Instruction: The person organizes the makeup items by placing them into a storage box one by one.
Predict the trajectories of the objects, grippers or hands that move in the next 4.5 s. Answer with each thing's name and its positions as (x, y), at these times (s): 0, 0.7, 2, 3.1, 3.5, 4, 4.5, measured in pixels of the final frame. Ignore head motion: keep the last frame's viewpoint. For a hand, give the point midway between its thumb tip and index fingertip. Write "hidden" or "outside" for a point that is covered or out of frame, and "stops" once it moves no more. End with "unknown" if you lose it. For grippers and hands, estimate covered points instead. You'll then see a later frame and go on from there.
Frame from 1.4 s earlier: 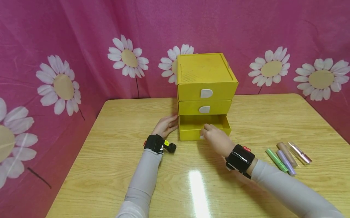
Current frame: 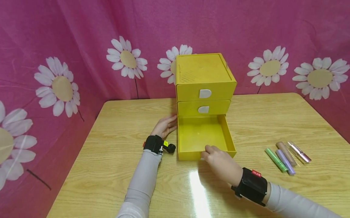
green makeup tube: (276, 160) (276, 160) (272, 155) (252, 131) (225, 126) (200, 129) (187, 133)
right hand: (206, 156) (215, 143) (267, 153) (247, 128) (222, 124) (199, 127) (187, 132)

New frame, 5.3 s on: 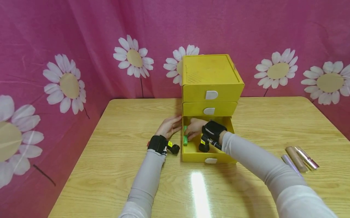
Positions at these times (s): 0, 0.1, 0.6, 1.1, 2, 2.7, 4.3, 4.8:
lavender makeup tube: (291, 165) (291, 165) (291, 165) (291, 165) hidden hidden (287, 158) (249, 132)
right hand: (187, 133) (187, 133) (187, 132) (187, 131) (206, 129) (264, 134) (277, 151) (245, 128)

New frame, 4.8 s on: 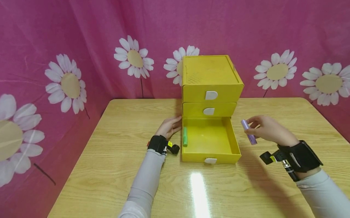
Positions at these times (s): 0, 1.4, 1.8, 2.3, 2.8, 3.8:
lavender makeup tube: (249, 132) (193, 135) (190, 136) stops
right hand: (244, 128) (193, 133) (190, 133) (190, 133) (190, 134) (210, 130)

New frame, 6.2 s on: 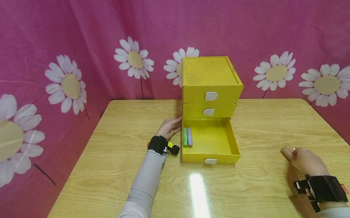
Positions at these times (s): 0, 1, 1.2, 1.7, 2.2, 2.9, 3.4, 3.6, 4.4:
beige makeup tube: (289, 155) (232, 126) (221, 128) (204, 132) (196, 135) stops
right hand: (291, 156) (231, 127) (220, 130) (205, 133) (196, 134) (195, 134) (195, 134) (196, 133) (235, 124)

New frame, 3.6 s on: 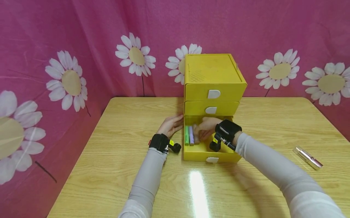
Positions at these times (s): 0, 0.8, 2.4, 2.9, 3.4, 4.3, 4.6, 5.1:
shiny rose-gold makeup tube: (309, 157) hidden hidden (298, 142) (263, 126) (215, 130) (208, 133) (204, 134)
right hand: (198, 131) (238, 122) unknown

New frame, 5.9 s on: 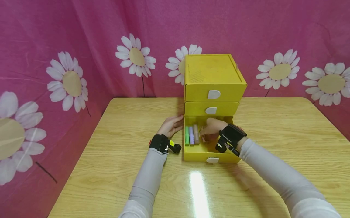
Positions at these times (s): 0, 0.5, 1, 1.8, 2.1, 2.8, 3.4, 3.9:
yellow drawer with white handle: (212, 140) (212, 140) (212, 140) (212, 139) (212, 136) (210, 129) (208, 124) (208, 122)
right hand: (205, 133) (206, 133) (213, 156) (213, 157) (211, 151) (209, 137) (208, 125) (208, 123)

